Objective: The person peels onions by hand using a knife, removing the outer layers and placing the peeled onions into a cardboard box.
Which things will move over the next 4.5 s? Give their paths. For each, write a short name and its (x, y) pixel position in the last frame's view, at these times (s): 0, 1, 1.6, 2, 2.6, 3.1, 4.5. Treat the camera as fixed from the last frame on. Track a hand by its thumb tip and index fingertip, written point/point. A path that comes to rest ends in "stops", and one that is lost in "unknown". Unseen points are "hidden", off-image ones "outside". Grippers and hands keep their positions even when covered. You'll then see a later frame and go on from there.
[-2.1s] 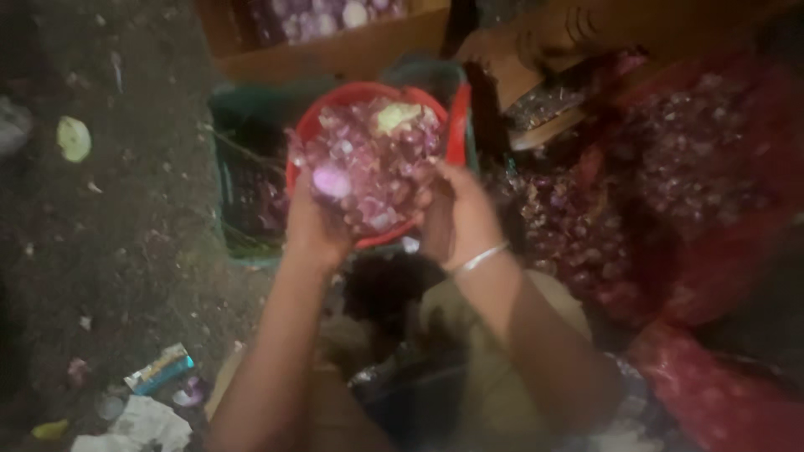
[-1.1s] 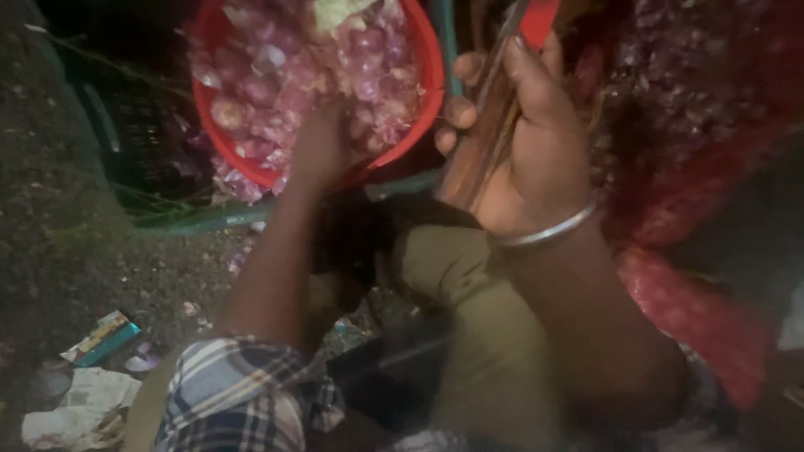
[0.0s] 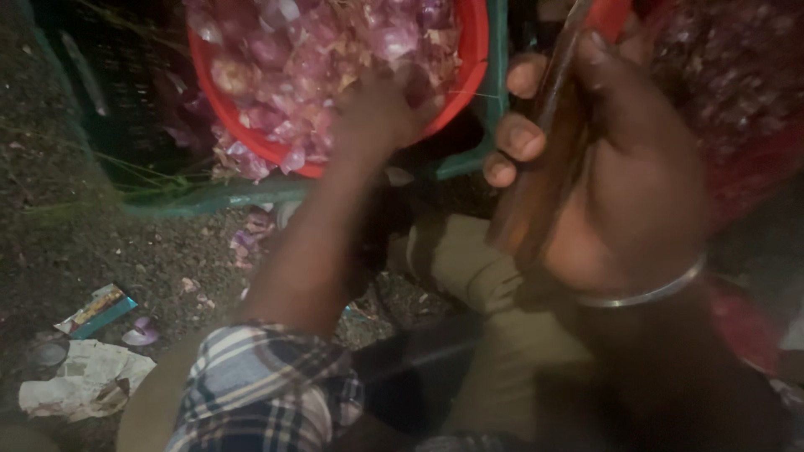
long knife with red blade and wooden handle: (595, 31) (601, 39) (582, 14) (569, 5) outside outside (314, 43)
red onion with pink skin: hidden hidden hidden hidden hidden (106, 2) (274, 184)
left hand: (432, 107)/(406, 65) (354, 132)/(341, 105) (242, 78)/(194, 51) (253, 38)/outside (247, 28)/(210, 16) outside (172, 112)/(104, 58)
right hand: (607, 52)/(585, 45) (607, 49)/(589, 1) (583, 39)/(556, 4) (549, 48)/(523, 13) (560, 47)/outside (527, 65)/(533, 30) (286, 255)/(319, 123)

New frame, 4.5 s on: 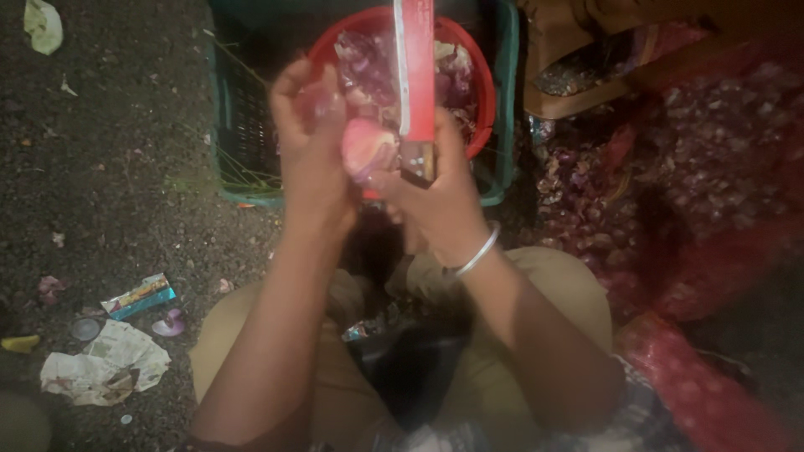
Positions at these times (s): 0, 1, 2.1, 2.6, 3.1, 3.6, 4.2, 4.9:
long knife with red blade and wooden handle: (416, 75) (442, 72) (474, 70) (369, 93) (361, 98) (312, 126) (334, 102) (339, 102)
red onion with pink skin: (369, 148) (377, 129) (368, 142) (313, 127) (341, 154) (287, 135) (344, 146) (346, 129)
left hand: (339, 96)/(314, 70) (380, 132)/(379, 95) (368, 111)/(363, 96) (229, 75)/(318, 97) (238, 86)/(346, 131) (164, 109)/(273, 106) (257, 66)/(357, 82) (337, 113)/(349, 104)
right hand: (371, 180)/(404, 117) (396, 159)/(428, 103) (427, 146)/(466, 93) (392, 169)/(380, 139) (389, 174)/(374, 137) (360, 217)/(345, 184) (375, 182)/(352, 165) (366, 185)/(352, 182)

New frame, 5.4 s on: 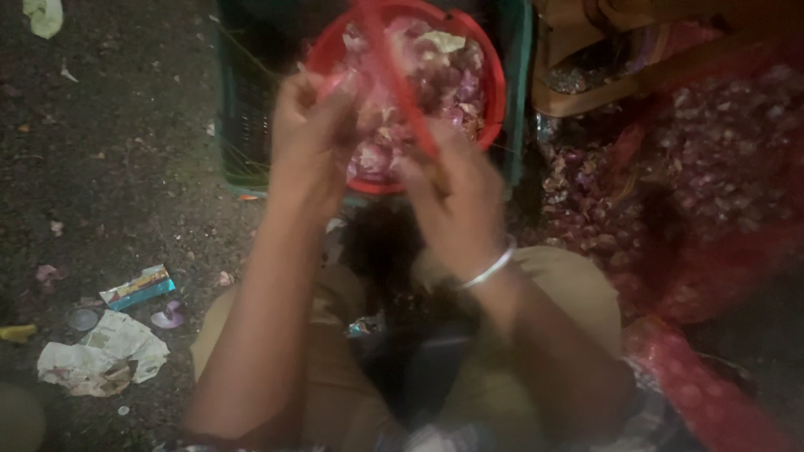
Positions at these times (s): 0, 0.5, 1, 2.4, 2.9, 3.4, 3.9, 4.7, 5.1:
long knife with red blade and wooden handle: (397, 82) (492, 66) (412, 80) (325, 113) (361, 93) (313, 98) (350, 103) (331, 105) (348, 100)
red onion with pink skin: (337, 100) (392, 154) (341, 109) (305, 148) (349, 140) (327, 151) (359, 138) (352, 133) (321, 113)
left hand: (348, 83)/(333, 80) (389, 107)/(389, 111) (304, 59)/(333, 57) (198, 96)/(296, 97) (283, 103)/(337, 95) (260, 82)/(313, 73) (302, 99)/(345, 91) (298, 87)/(344, 93) (292, 84)/(292, 58)
right hand: (405, 160)/(420, 116) (426, 147)/(460, 104) (411, 158)/(408, 119) (365, 212)/(357, 171) (385, 188)/(367, 148) (368, 194)/(364, 160) (372, 202)/(358, 177) (373, 198)/(346, 187) (381, 195)/(377, 148)

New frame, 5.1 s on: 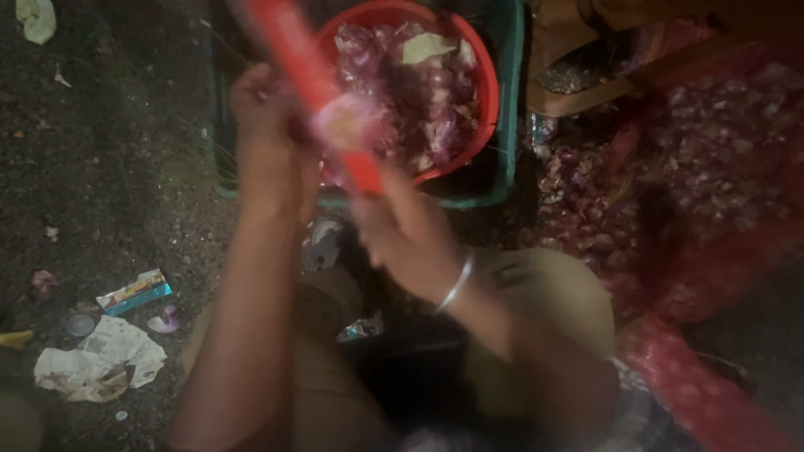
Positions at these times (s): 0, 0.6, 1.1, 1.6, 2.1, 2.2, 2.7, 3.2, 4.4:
long knife with red blade and wooden handle: (327, 107) (369, 97) (379, 90) (367, 93) (480, 78) (491, 81) (484, 86) (498, 52) (477, 7)
red onion with pink skin: (301, 119) (234, 97) (341, 120) (356, 151) (376, 153) (377, 153) (390, 158) stops
left hand: (270, 92)/(271, 65) (141, 60)/(248, 74) (315, 84)/(358, 115) (406, 222)/(377, 119) (417, 228)/(389, 108) (418, 227)/(392, 108) (425, 211)/(396, 105) (420, 194)/(409, 116) (413, 184)/(399, 127)
right hand: (362, 201)/(359, 154) (378, 188)/(389, 150) (386, 182)/(394, 152) (400, 186)/(408, 149) (423, 169)/(448, 133) (420, 172)/(461, 121) (425, 161)/(463, 127) (433, 152)/(465, 124) (418, 163)/(449, 133)

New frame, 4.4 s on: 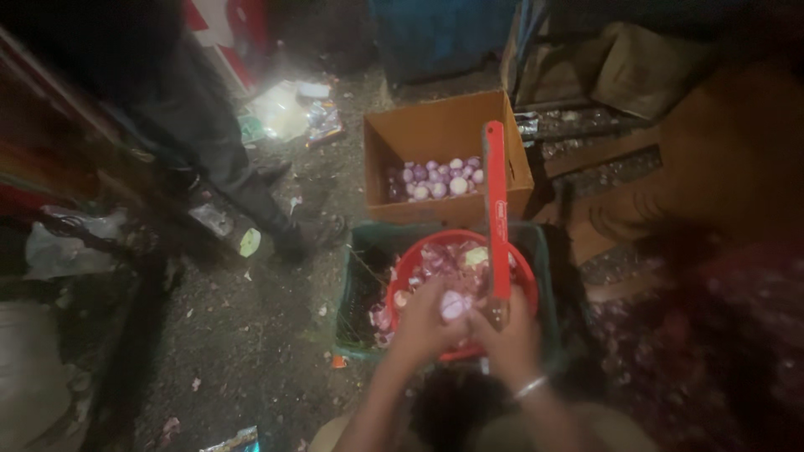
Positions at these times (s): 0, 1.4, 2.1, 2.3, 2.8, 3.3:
long knife with red blade and wooden handle: (499, 232) (476, 235) (465, 242) (467, 235) (496, 225) (526, 225)
red onion with pink skin: (455, 306) (459, 307) (448, 309) (453, 308) (456, 311) (469, 320)
left hand: (468, 321)/(459, 288) (470, 316)/(455, 293) (463, 314)/(453, 297) (464, 315)/(450, 295) (470, 318)/(455, 299) (459, 325)/(477, 293)
right hand: (471, 313)/(490, 296) (473, 319)/(487, 293) (466, 323)/(480, 297) (465, 319)/(482, 302) (482, 313)/(501, 283) (490, 315)/(507, 293)

